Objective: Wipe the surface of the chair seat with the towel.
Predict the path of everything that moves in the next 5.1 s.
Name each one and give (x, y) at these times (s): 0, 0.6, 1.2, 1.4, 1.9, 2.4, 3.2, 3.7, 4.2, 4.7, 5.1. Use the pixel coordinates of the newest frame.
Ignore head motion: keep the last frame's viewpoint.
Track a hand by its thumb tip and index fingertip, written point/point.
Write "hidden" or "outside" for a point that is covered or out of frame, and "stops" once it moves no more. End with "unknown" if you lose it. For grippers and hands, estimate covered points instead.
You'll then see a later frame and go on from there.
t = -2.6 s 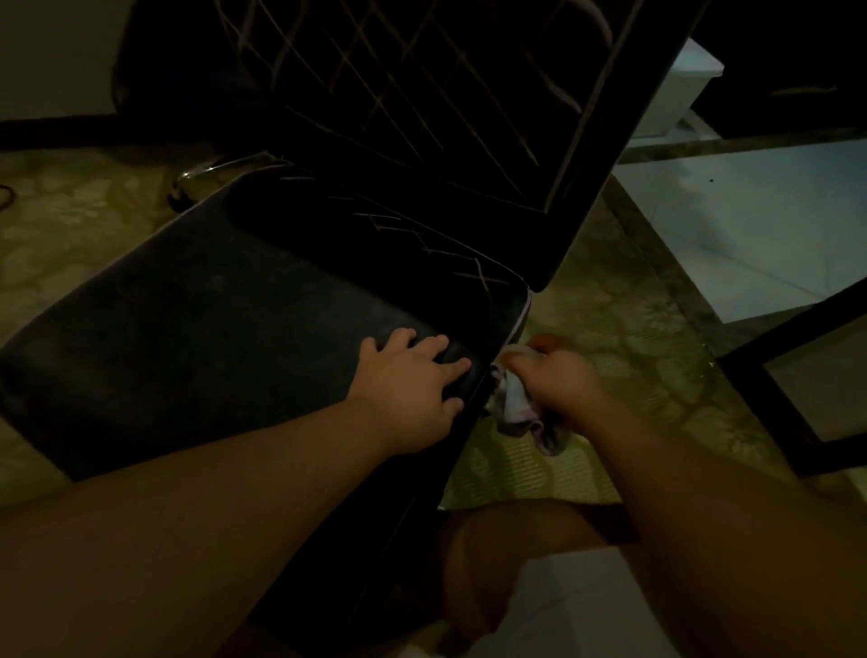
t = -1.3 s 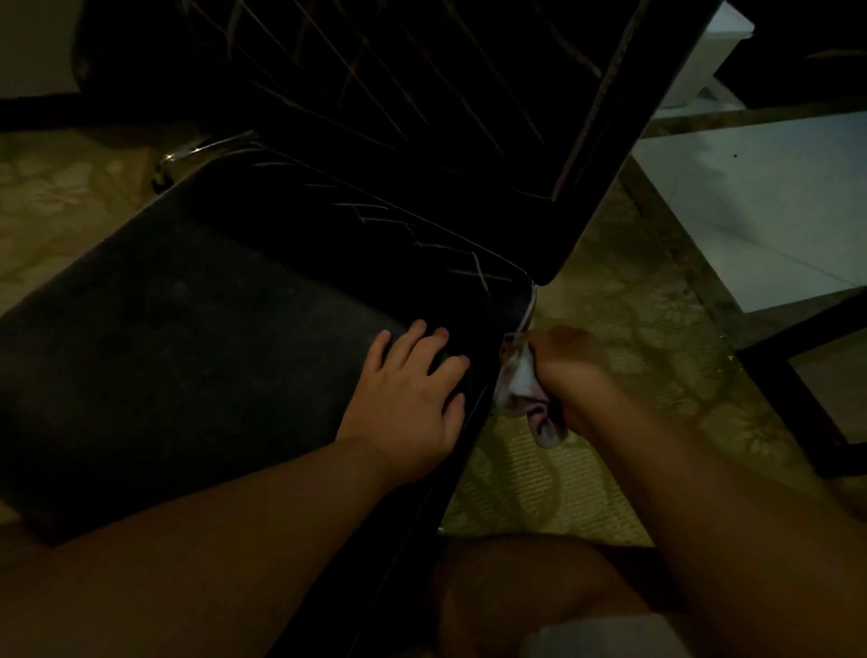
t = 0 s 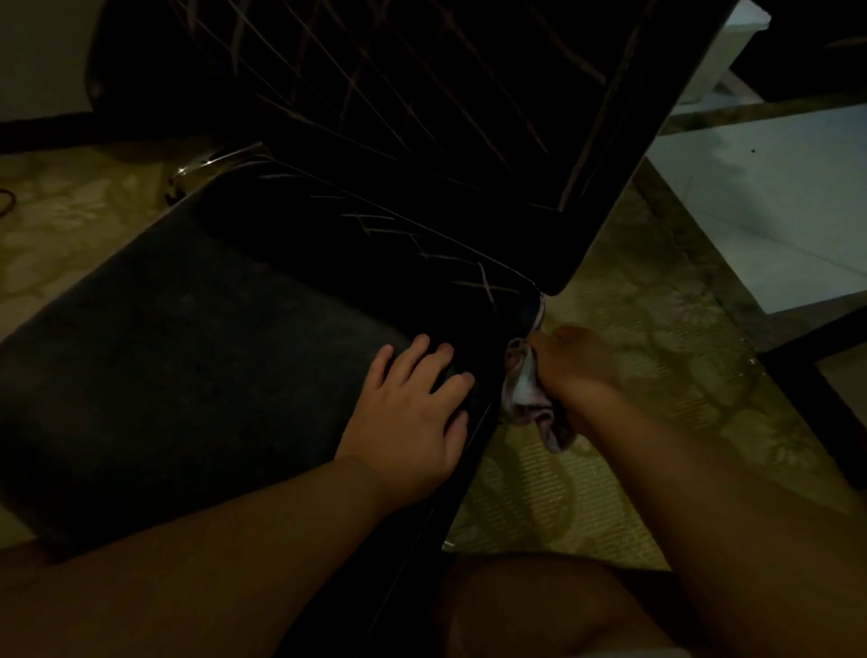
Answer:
small light patterned towel: (531, 393) (579, 395) (550, 397) (547, 371) (554, 346) (552, 351) (562, 452) (528, 410) (511, 392) (480, 448) (455, 477)
left hand: (460, 416)/(460, 385) (456, 421)/(456, 392) (489, 388)/(494, 341) (490, 382)/(495, 336) (492, 383)/(497, 339) (489, 387)/(495, 343) (478, 449)/(485, 392) (432, 447)/(439, 378) (428, 447)/(438, 379) stops
right hand: (535, 330)/(540, 358) (568, 339)/(569, 361) (532, 341)/(548, 362) (560, 318)/(560, 341) (574, 298)/(569, 317) (572, 297)/(571, 318) (522, 378)/(545, 393) (530, 355)/(530, 354) (532, 350)/(536, 360) (501, 403)/(512, 409) (478, 448)/(509, 441)

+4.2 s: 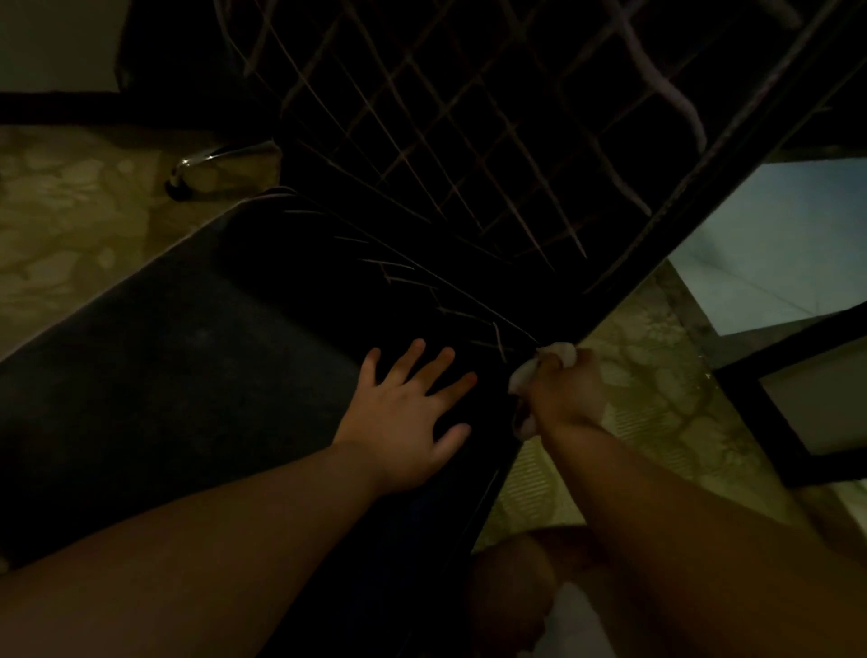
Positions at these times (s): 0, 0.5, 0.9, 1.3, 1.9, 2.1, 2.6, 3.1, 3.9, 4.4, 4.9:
small light patterned towel: (531, 383) (505, 429) (483, 453) (518, 380) (499, 401) (493, 360) (480, 341) (478, 337) (446, 347) (435, 335) (425, 322)
left hand: (467, 424)/(472, 367) (466, 426)/(470, 369) (465, 425)/(470, 371) (461, 419)/(470, 368) (454, 421)/(458, 363) (454, 415)/(459, 354) (424, 377)/(428, 327) (424, 378)/(427, 327) (424, 381)/(428, 332) (397, 355)/(396, 300) (397, 355)/(399, 302)
right hand: (552, 346)/(552, 356) (525, 390)/(533, 396) (506, 427)/(530, 424) (522, 347)/(539, 342) (497, 374)/(510, 354) (492, 335)/(510, 320) (477, 319)/(495, 307) (482, 320)/(496, 302) (439, 323)/(448, 303) (432, 311)/(442, 297) (424, 303)/(431, 290)

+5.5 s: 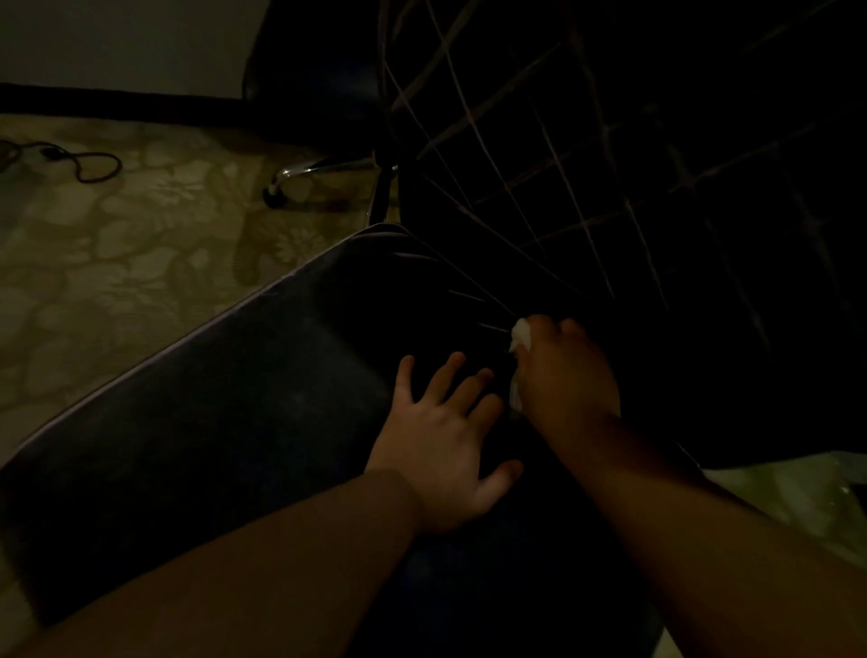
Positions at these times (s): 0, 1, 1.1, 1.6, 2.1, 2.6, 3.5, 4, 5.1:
small light patterned towel: (519, 357) (498, 351) (499, 367) (477, 341) (461, 315) (445, 310) (417, 288) (406, 284) (385, 273)
left hand: (520, 461)/(496, 402) (466, 410)/(462, 337) (466, 414)/(462, 337) (463, 412)/(451, 332) (464, 409)/(452, 339) (403, 379)/(403, 310) (404, 377)/(404, 308) (388, 364)/(393, 311) (349, 369)/(348, 318)
right hand: (521, 357)/(529, 332) (498, 331)/(498, 329) (502, 342)/(498, 343) (480, 317)/(482, 314) (462, 307)/(466, 290) (444, 298)/(455, 283) (412, 308)/(420, 271) (403, 274)/(415, 255) (384, 248)/(396, 236)

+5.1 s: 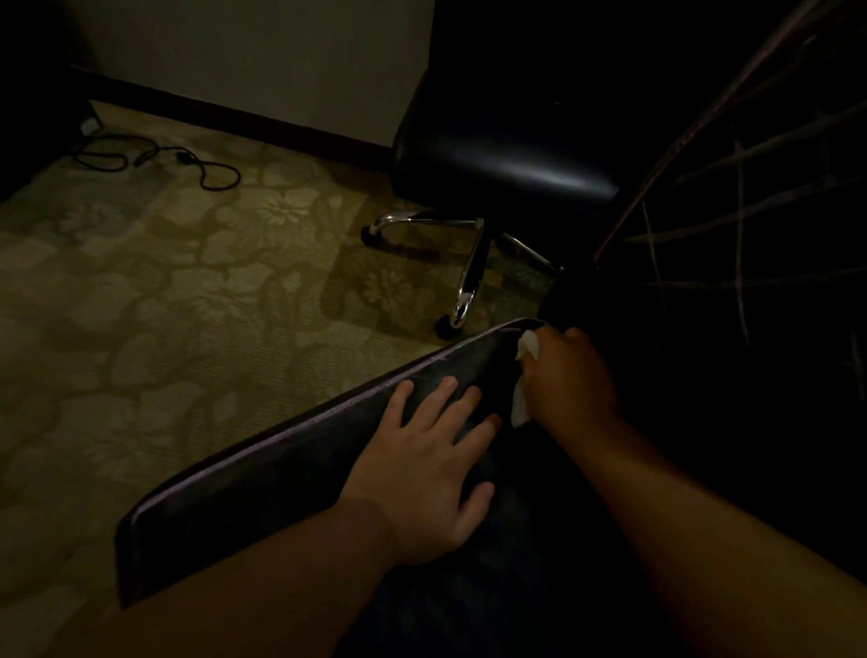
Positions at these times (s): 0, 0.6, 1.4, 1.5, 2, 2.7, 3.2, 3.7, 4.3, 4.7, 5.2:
small light patterned towel: (523, 373) (502, 351) (526, 655) outside outside outside outside outside outside outside outside
black swivel chair with quilted backrest: (528, 549) (528, 549) (528, 549) (537, 565) (579, 557) (604, 532) (570, 552) (535, 543) (561, 530) (590, 519) (590, 513)
left hand: (488, 486)/(486, 420) (489, 485)/(489, 417) outside/(456, 590) outside/(437, 642) outside outside outside outside outside outside outside
right hand: (531, 349)/(541, 337) (508, 325)/(515, 324) (515, 636)/(537, 575) outside/(528, 635) outside outside outside outside outside outside outside

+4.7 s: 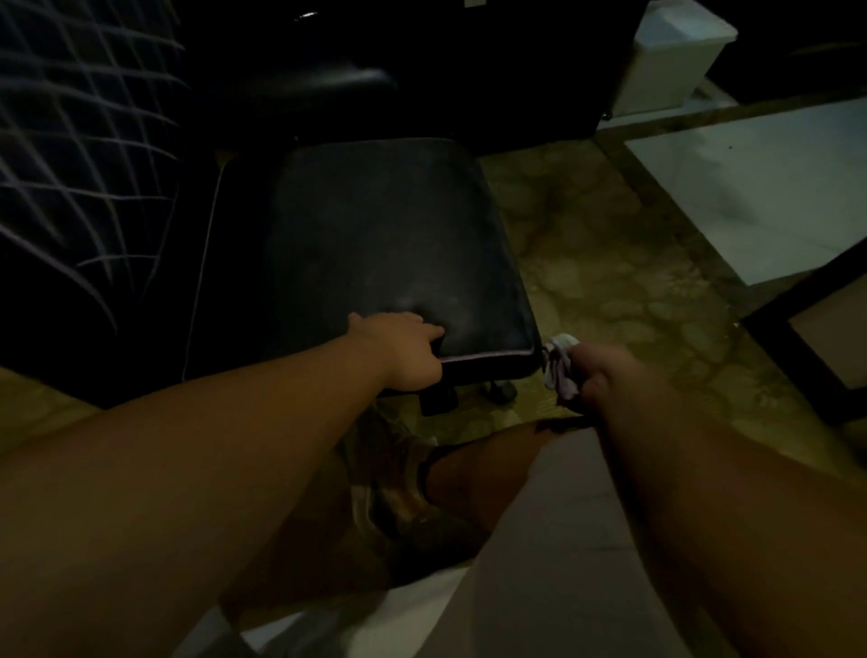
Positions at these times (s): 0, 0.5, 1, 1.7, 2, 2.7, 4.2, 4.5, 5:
small light patterned towel: (562, 368) (544, 362) (540, 366) (519, 358) (531, 359) (506, 358) (493, 358) (465, 362) (463, 364)
left hand: (435, 367)/(442, 325) (437, 368)/(444, 322) (435, 374)/(442, 324) (439, 373)/(443, 328) (434, 378)/(442, 328) (433, 378)/(444, 326) (381, 375)/(387, 324) stops
right hand: (547, 349)/(552, 354) (533, 345)/(538, 335) (535, 347)/(542, 336) (518, 344)/(520, 327) (532, 336)/(542, 328) (500, 346)/(508, 332) (491, 344)/(499, 326) (469, 354)/(474, 328) (467, 353)/(469, 329)

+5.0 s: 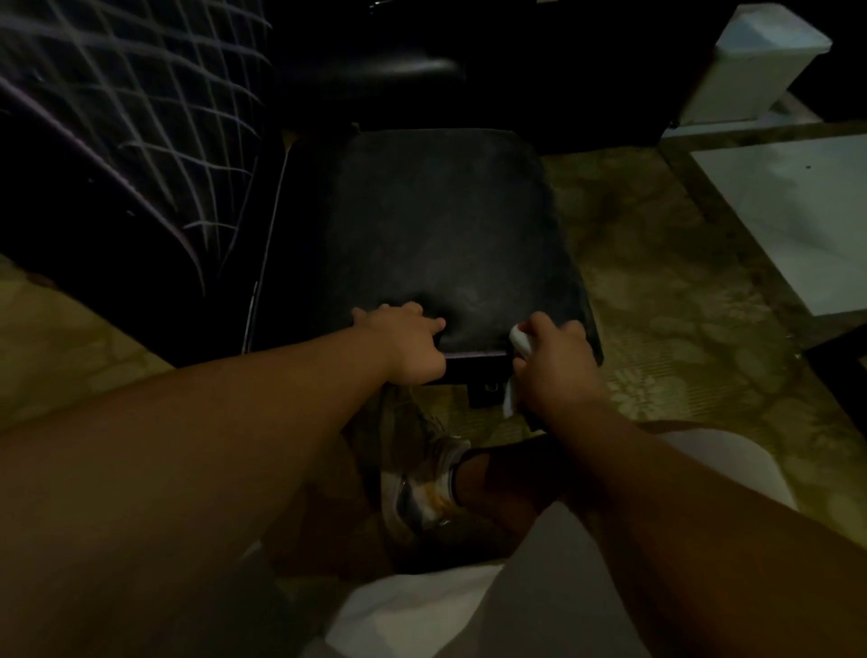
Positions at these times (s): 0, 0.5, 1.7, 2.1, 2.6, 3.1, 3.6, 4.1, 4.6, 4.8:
small light patterned towel: (516, 364) (502, 364) (490, 366) (499, 365) (486, 365) (473, 365) (464, 365) (443, 354) (443, 350) (439, 355)
left hand: (434, 365)/(442, 316) (436, 362)/(438, 321) (402, 383)/(403, 359) (353, 385)/(363, 382) (310, 391)/(331, 386) (304, 389)/(322, 378) (311, 389)/(329, 379) (313, 389)/(333, 382) (315, 386)/(335, 378) (308, 381)/(331, 374)
right hand: (521, 353)/(526, 328) (502, 355)/(513, 326) (492, 358)/(500, 333) (500, 355)/(508, 330) (488, 357)/(498, 332) (472, 360)/(484, 331) (464, 360)/(476, 335) (443, 362)/(451, 337) (443, 362)/(451, 334) (443, 365)/(442, 340)

